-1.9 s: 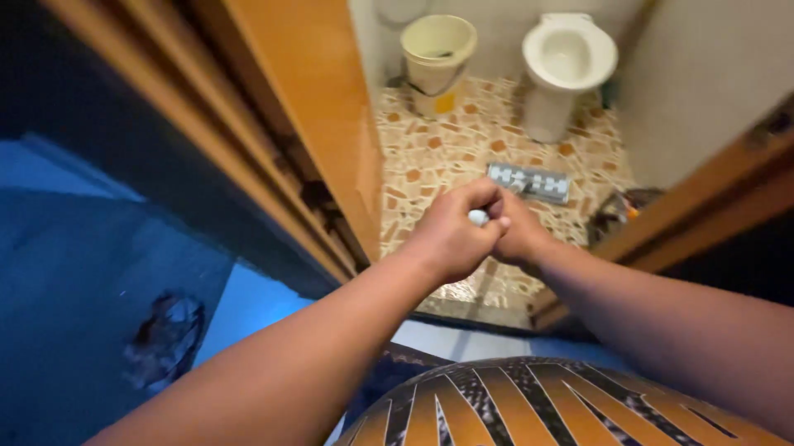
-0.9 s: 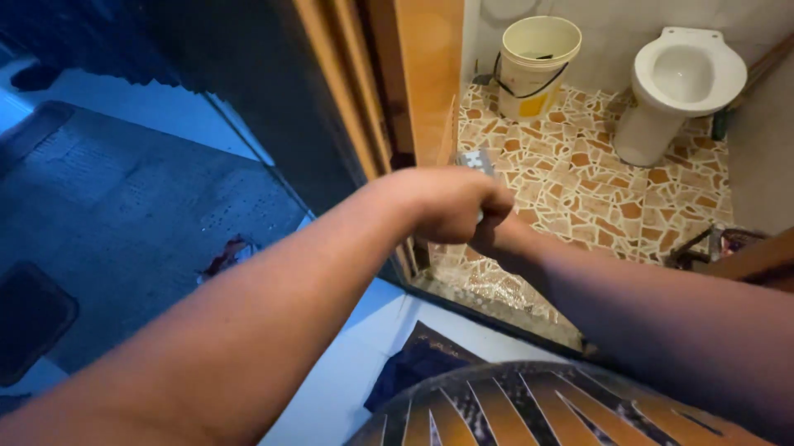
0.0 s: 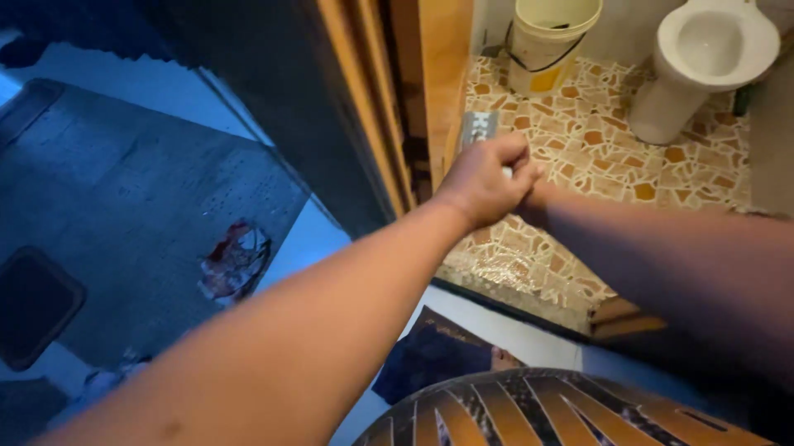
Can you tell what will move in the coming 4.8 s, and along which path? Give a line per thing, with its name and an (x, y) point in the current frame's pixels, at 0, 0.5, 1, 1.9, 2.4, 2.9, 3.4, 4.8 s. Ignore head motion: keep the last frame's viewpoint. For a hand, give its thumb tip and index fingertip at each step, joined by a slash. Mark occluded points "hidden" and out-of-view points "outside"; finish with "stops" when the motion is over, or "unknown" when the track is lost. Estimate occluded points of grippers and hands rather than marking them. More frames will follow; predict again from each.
flat mop with gray head: (479, 130) (480, 122) (453, 215) (423, 285) (508, 266) (524, 304) hidden (622, 304)
left hand: (545, 178)/(522, 179) (542, 157)/(536, 156) (498, 295)/(474, 285) (514, 442)/(498, 413) (619, 372)/(599, 357) outside outside (613, 316)/(572, 325)
right hand: (482, 197)/(470, 181) (487, 177)/(481, 164) (450, 285)/(447, 258) (452, 341)/(452, 327) (492, 304)/(494, 279) (526, 363)/(528, 347) (435, 369)/(442, 341) (506, 303)/(510, 258)

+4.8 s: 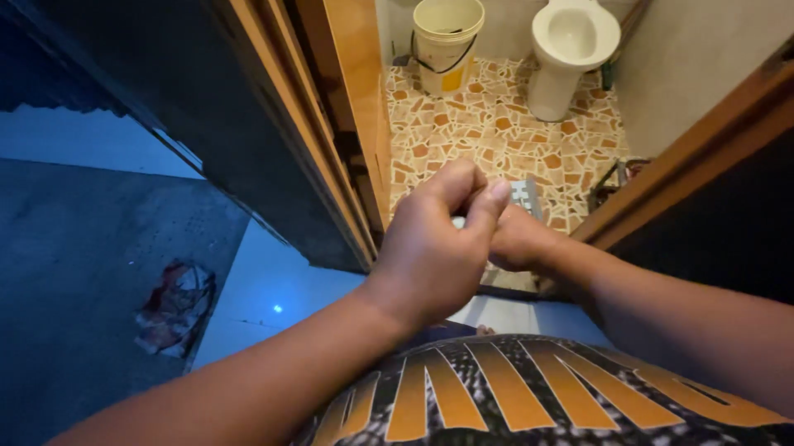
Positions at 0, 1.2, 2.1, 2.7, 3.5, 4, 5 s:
flat mop with gray head: (522, 198) (510, 97) outside (540, 20) outside (547, 24) outside
left hand: (507, 190)/(485, 212) (612, 108)/(583, 116) (611, 4)/(586, 2) (615, 28)/(587, 30) (625, 1)/outside (587, 67)/(564, 62) (608, 11)/(595, 10)
right hand: (443, 238)/(438, 201) (524, 150)/(525, 129) (559, 21)/(551, 24) (560, 81)/(554, 64) (553, 77)/(555, 59) (523, 106)/(529, 90) (555, 56)/(555, 50)

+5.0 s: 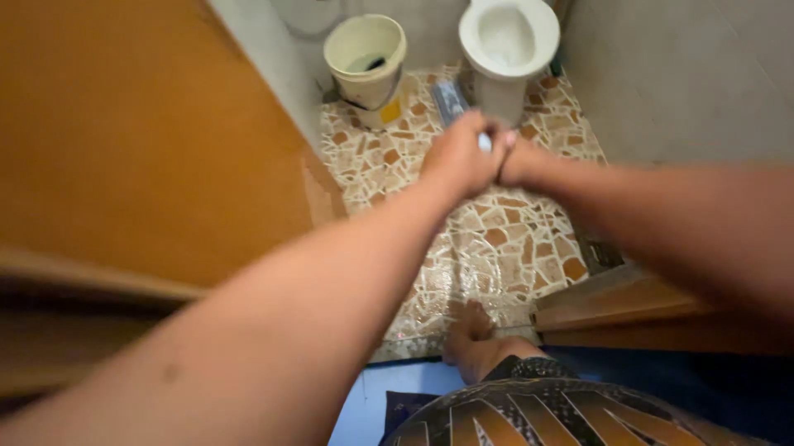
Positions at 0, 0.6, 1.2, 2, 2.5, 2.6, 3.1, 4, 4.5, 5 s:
flat mop with gray head: (453, 105) (377, 172) (432, 135) (320, 251) (313, 154) (308, 154) (315, 140) (275, 289) outside (496, 288)
left hand: (513, 139)/(497, 130) (427, 237)/(400, 197) (469, 194)/(455, 166) (354, 303)/(352, 288) (356, 201)/(360, 190) (357, 208)/(361, 196) (348, 184)/(349, 171) (345, 372)/(329, 354) outside (599, 437)/(602, 408)
right hand: (467, 167)/(465, 156) (391, 248)/(382, 226) (438, 207)/(423, 181) (338, 310)/(317, 264) (347, 217)/(329, 178) (343, 224)/(331, 177) (351, 202)/(331, 168) (332, 360)/(313, 328) outside/(371, 428) (527, 305)/(527, 283)

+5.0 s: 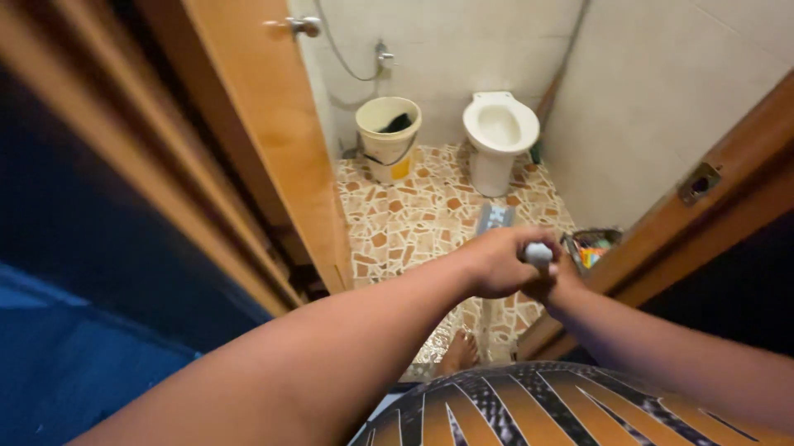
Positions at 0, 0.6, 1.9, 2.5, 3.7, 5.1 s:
flat mop with gray head: (496, 219) (533, 155) (556, 135) (528, 137) (473, 228) (428, 232)
left hand: (555, 278)/(559, 266) (588, 180)/(568, 175) (592, 185)/(572, 179) (537, 177)/(527, 172) (424, 231)/(418, 234) (404, 254)/(396, 263)
right hand: (518, 260)/(520, 243) (544, 191)/(538, 185) (554, 215)/(551, 197) (503, 200)/(508, 170) (440, 257)/(437, 247) (388, 286)/(377, 269)

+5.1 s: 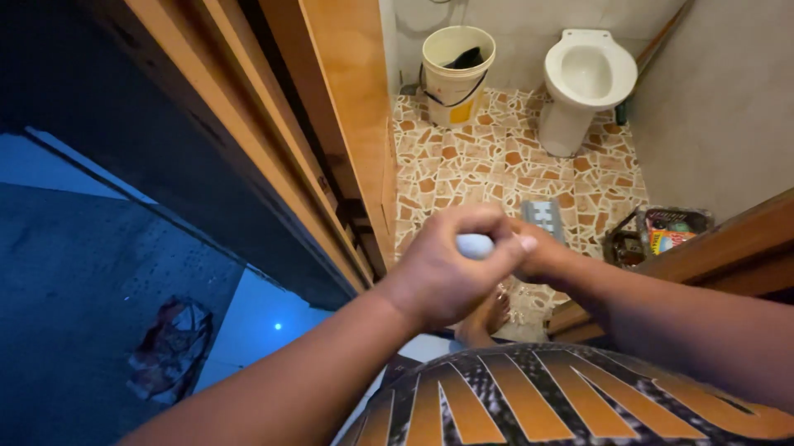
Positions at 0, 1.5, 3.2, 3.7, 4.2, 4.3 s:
flat mop with gray head: (542, 221) (557, 170) (558, 150) (618, 160) (637, 171) (641, 172)
left hand: (529, 250)/(511, 255) (594, 229)/(573, 221) (701, 189)/(661, 176) (736, 226)/(700, 215) (755, 249)/(732, 226) (754, 252)/(732, 230)
right hand: (470, 266)/(459, 245) (525, 233)/(521, 215) (583, 210)/(577, 191) (608, 246)/(607, 212) (644, 225)/(641, 202) (650, 220)/(637, 209)

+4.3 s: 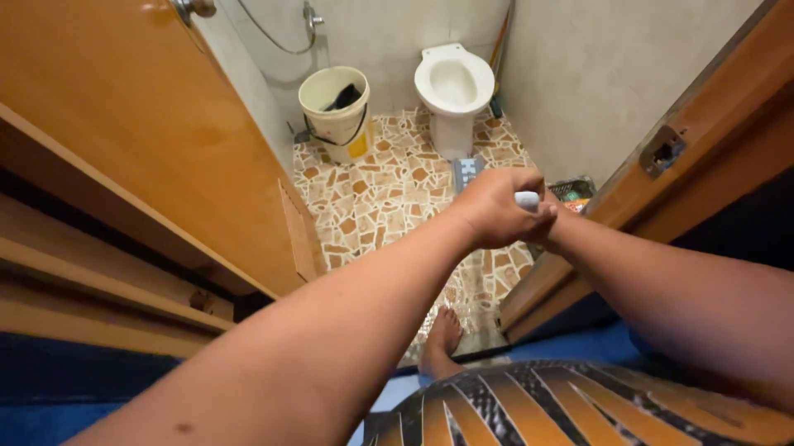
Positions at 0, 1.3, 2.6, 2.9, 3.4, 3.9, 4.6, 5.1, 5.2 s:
flat mop with gray head: (468, 173) (430, 234) (440, 220) (439, 287) (399, 220) (371, 248) (425, 286) (440, 280) (439, 285)
left hand: (553, 218)/(536, 204) (496, 171)/(465, 109) (487, 235)/(457, 197) (502, 249)/(461, 205) (467, 284)/(441, 235) (465, 301)/(424, 235) (453, 245)/(429, 174) (475, 224)/(474, 156) (480, 227)/(479, 172)
right hand: (498, 206)/(487, 199) (442, 178)/(431, 156) (428, 239)/(420, 234) (423, 255)/(422, 253) (421, 285)/(413, 284) (401, 312)/(396, 296) (421, 216)/(450, 179) (487, 197)/(511, 152) (484, 219)/(495, 177)

